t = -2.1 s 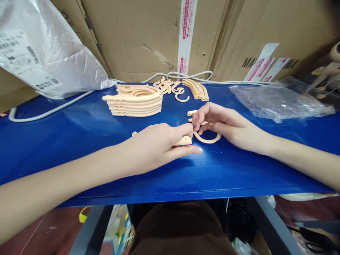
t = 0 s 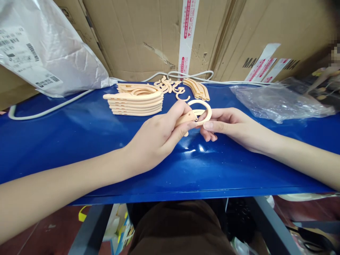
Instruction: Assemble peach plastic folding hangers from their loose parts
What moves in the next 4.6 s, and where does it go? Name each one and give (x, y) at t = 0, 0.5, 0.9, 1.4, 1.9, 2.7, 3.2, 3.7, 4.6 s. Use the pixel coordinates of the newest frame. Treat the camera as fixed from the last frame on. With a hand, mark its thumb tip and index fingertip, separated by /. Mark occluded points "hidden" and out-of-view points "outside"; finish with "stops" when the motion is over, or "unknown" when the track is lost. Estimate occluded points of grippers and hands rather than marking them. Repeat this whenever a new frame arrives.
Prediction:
peach plastic hanger arm: (186, 118) (191, 131) (192, 137) (191, 135) (191, 137) (196, 148) (198, 150) (199, 151) (199, 153)
peach plastic hanger hook: (205, 113) (205, 109) (208, 108) (211, 109) (210, 111) (200, 124) (199, 124) stops
left hand: (191, 122)/(187, 128) (196, 132)/(188, 139) (198, 141)/(191, 144) (196, 140)/(189, 143) (198, 141)/(190, 141) (200, 149)/(199, 149) (199, 151)/(199, 151) stops
right hand: (193, 132)/(199, 134) (198, 114)/(209, 119) (203, 115)/(206, 114) (204, 120)/(206, 110) (202, 120)/(200, 112) (197, 136)/(192, 128) (196, 138)/(195, 134) (197, 140)/(196, 137) (195, 145)/(197, 140)

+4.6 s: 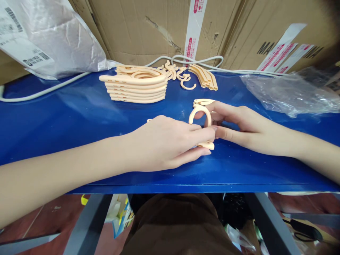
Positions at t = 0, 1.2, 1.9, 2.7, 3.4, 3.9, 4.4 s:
left hand: (206, 145)/(205, 144) (208, 145)/(203, 146) (210, 145)/(200, 149) (205, 146)/(204, 146) (205, 146)/(208, 144) (207, 147)/(201, 148) (208, 147)/(205, 148)

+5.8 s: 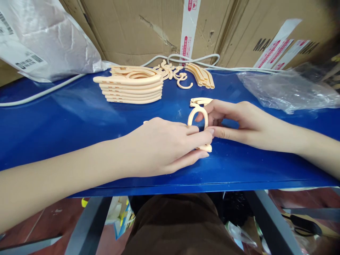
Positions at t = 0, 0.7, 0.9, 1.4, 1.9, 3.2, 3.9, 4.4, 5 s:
left hand: (204, 148)/(201, 146) (207, 147)/(201, 145) (204, 148)/(202, 144) (206, 149)/(199, 148) (204, 149)/(196, 149) (204, 148)/(193, 153) stops

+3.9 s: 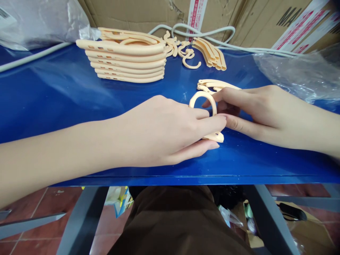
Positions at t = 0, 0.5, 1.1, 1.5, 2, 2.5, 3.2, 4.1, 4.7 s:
peach plastic hanger arm: (214, 137) (214, 137) (212, 138) (211, 138) (210, 138) (210, 138) (208, 138) stops
left hand: (215, 136)/(199, 140) (214, 138)/(199, 140) (213, 139)/(197, 142) (213, 139)/(201, 141) (212, 140)/(200, 140) (212, 140)/(198, 142) (210, 141)/(207, 138) (211, 143)/(204, 139) (209, 143)/(205, 138)

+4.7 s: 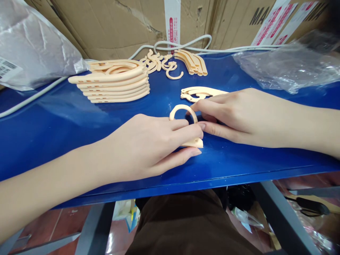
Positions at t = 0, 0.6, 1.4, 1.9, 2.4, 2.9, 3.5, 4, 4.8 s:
peach plastic hanger arm: (193, 143) (193, 143) (193, 142) (192, 143) (194, 133) (191, 131) (188, 135) stops
peach plastic hanger hook: (192, 113) (191, 115) (190, 111) (195, 105) (209, 98) (201, 105) (199, 107) (198, 108) (196, 114)
left hand: (194, 150)/(193, 144) (200, 149)/(192, 142) (198, 142)/(189, 141) (194, 143)/(190, 144) (199, 139)/(197, 133) (198, 135)/(202, 127) (195, 140)/(179, 140) (194, 141)/(184, 137) (193, 149)/(187, 133)
right hand: (194, 125)/(201, 125) (196, 124)/(206, 127) (193, 127)/(197, 129) (189, 124)/(201, 125) (199, 108)/(192, 105) (194, 112)/(183, 100) (192, 114)/(184, 100) (192, 118)/(183, 102) (193, 129)/(175, 110)

